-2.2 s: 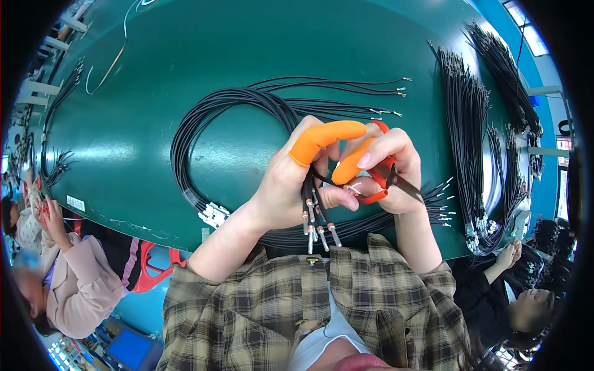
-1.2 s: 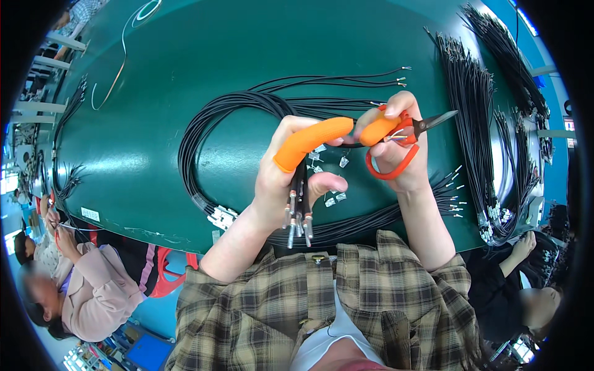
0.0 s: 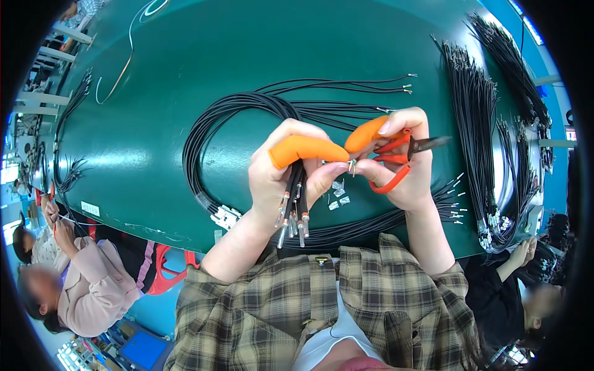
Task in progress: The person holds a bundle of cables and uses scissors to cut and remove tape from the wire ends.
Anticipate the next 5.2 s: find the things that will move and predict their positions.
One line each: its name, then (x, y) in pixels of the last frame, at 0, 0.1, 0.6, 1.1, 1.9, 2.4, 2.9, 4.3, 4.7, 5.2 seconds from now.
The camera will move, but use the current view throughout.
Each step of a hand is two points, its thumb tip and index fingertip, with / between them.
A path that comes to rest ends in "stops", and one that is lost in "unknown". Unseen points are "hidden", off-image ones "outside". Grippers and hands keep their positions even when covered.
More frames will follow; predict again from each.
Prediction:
orange-handled scissors: (403, 151) (399, 156) (400, 179) (415, 173) (391, 214) (375, 203) (366, 209) (416, 146) (392, 130) (375, 210)
looped bundle of black cables: (277, 107) (272, 105) (251, 114) (231, 118) (260, 111) (271, 113) (272, 111) (277, 109) (273, 109) (272, 109)
left hand: (344, 165)/(331, 149) (341, 164)/(334, 151) (355, 173)/(346, 162) (358, 165)/(349, 156) (345, 169)/(338, 159) (342, 176)/(336, 167) (341, 177)/(336, 165) (331, 164)/(331, 155) (330, 169)/(323, 148) (341, 171)/(329, 126)
right hand: (352, 172)/(379, 130) (352, 166)/(383, 131) (359, 170)/(393, 153) (373, 157)/(413, 143) (390, 232)/(370, 223) (368, 211)/(355, 222) (379, 199)/(350, 234) (396, 133)/(400, 125) (382, 125)/(384, 114) (329, 215)/(337, 191)

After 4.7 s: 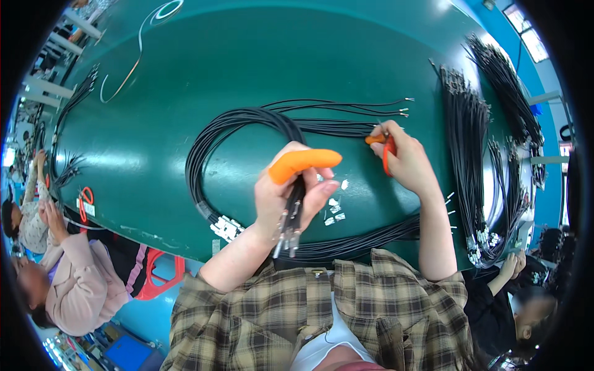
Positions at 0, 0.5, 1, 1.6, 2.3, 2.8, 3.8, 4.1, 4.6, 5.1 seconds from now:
orange-handled scissors: (388, 148) (372, 220) (368, 217) (369, 211) (379, 222) (388, 212) (332, 178) (352, 172) (368, 163) (387, 171)
looped bundle of black cables: (283, 123) (280, 123) (260, 126) (256, 128) (277, 125) (285, 125) (277, 117) (270, 119) (270, 121) (278, 122)
left hand: (331, 182)/(326, 163) (341, 185)/(332, 142) (348, 183)/(356, 146) (346, 181)/(355, 148) (335, 182)/(338, 152) (342, 189)/(344, 156) (313, 191)/(291, 154) (318, 195)/(303, 154) (305, 168)/(296, 148) (334, 167)/(329, 145)
right hand: (379, 144)/(382, 134) (329, 224)/(339, 201) (339, 210)/(345, 203) (344, 205)/(366, 190) (335, 204)/(359, 198) (342, 208)/(366, 187) (309, 178)/(316, 150) (313, 174)/(330, 149) (323, 167)/(346, 138) (349, 162)/(375, 137)

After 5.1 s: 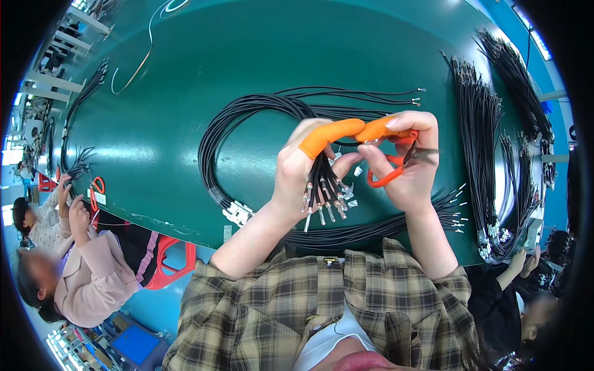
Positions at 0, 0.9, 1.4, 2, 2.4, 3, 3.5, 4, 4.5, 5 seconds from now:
orange-handled scissors: (403, 157) (392, 169) (426, 156) (426, 169) (430, 158) (352, 206) (346, 210) (347, 214) (345, 216) (348, 219)
left hand: (349, 153)/(344, 130) (359, 168)/(349, 159) (359, 170)/(351, 156) (358, 180)/(352, 165) (354, 168)/(347, 152) (331, 163)/(318, 146) (330, 164)/(325, 156) (338, 168)/(329, 163) (328, 163)/(330, 173) (318, 158)/(334, 173)
right hand: (364, 147)/(391, 122) (352, 168)/(377, 155) (374, 167)/(408, 134) (375, 188)/(413, 146) (410, 172)/(409, 125) (378, 193)/(335, 256) (361, 197)/(332, 259) (356, 201)/(333, 264) (348, 209)/(331, 262) (350, 215)/(334, 264)

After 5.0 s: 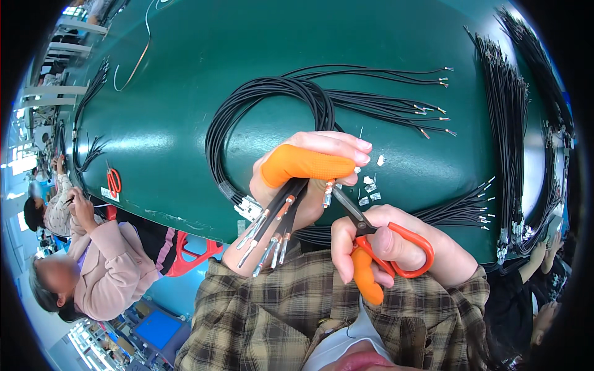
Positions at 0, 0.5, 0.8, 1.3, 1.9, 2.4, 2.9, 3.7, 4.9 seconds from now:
orange-handled scissors: (368, 230) (369, 229) (368, 229) (421, 223) (460, 194) (443, 193) (428, 194) (457, 182) (450, 182)
looped bundle of black cables: (314, 96) (317, 96) (314, 96) (319, 99) (326, 108) (326, 108) (327, 111) (322, 103) (298, 100)
left hand: (333, 156)/(352, 174) (351, 167)/(352, 170) (356, 179)/(348, 175) (365, 170)/(371, 165) (387, 178)/(396, 167) (386, 180)/(395, 169) (385, 181)/(390, 169) (378, 181)/(392, 169) (390, 171)/(394, 164)
right hand: (369, 233)/(350, 276) (388, 225)/(355, 274) (396, 222)/(359, 275) (452, 215)/(394, 257) (418, 185)/(437, 171) (416, 185)/(433, 181) (414, 194)/(420, 191) (415, 188)/(435, 171) (409, 177)/(439, 159)

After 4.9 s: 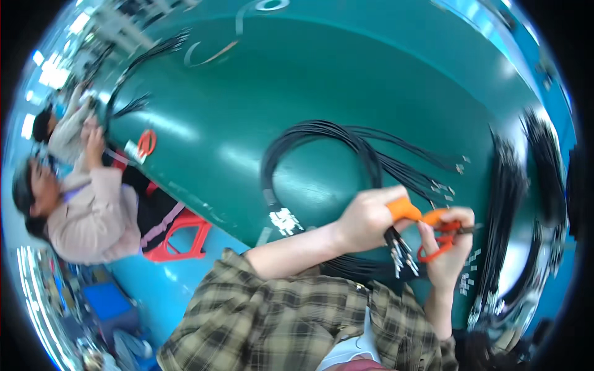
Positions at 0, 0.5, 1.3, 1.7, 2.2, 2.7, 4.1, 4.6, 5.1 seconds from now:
orange-handled scissors: (447, 234) (452, 228) (450, 233) (465, 233) (440, 227) (433, 221) (455, 225) (421, 248) (422, 245)
looped bundle of black cables: (360, 148) (345, 137) (370, 150) (373, 155) (373, 149) (373, 148) (373, 152) stops
left hand: (407, 219)/(412, 213) (410, 216)/(407, 208) (407, 216)/(408, 206) (403, 221)/(406, 205) (407, 211)/(405, 199) (409, 220)/(403, 194) (402, 210)/(397, 200) (399, 214)/(397, 205) (399, 216)/(397, 207)
right hand: (419, 226)/(443, 216) (425, 218)/(448, 209) (419, 223)/(442, 216) (436, 214)/(453, 214) (409, 220)/(423, 202) (396, 214)/(424, 200) (437, 234)/(437, 214) (420, 255)/(399, 267) (423, 245)/(402, 267)

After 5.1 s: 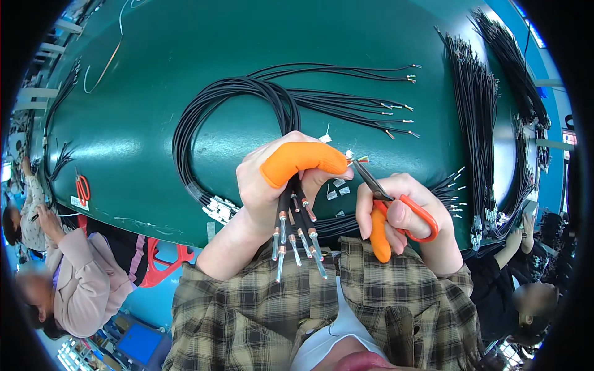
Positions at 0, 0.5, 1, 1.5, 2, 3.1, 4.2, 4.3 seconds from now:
orange-handled scissors: (388, 201) (384, 199) (378, 206) (414, 161) (403, 104) (380, 180) (442, 153) (440, 154)
looped bundle of black cables: (278, 97) (277, 99) (286, 100) (294, 99) (294, 93) (275, 96) (281, 97) (281, 97)
left hand: (343, 168)/(336, 158) (334, 162)/(330, 158) (341, 164)/(337, 157) (351, 165)/(349, 156) (313, 151)/(314, 138) (327, 143)/(315, 119) (356, 159)/(352, 145) (355, 157)/(349, 144)
right hand: (387, 206)/(369, 232) (378, 204)/(368, 233) (399, 189)/(362, 236) (370, 167)/(394, 136) (403, 102)/(406, 92) (365, 182)/(366, 165) (385, 160)/(422, 135) (383, 162)/(421, 137)

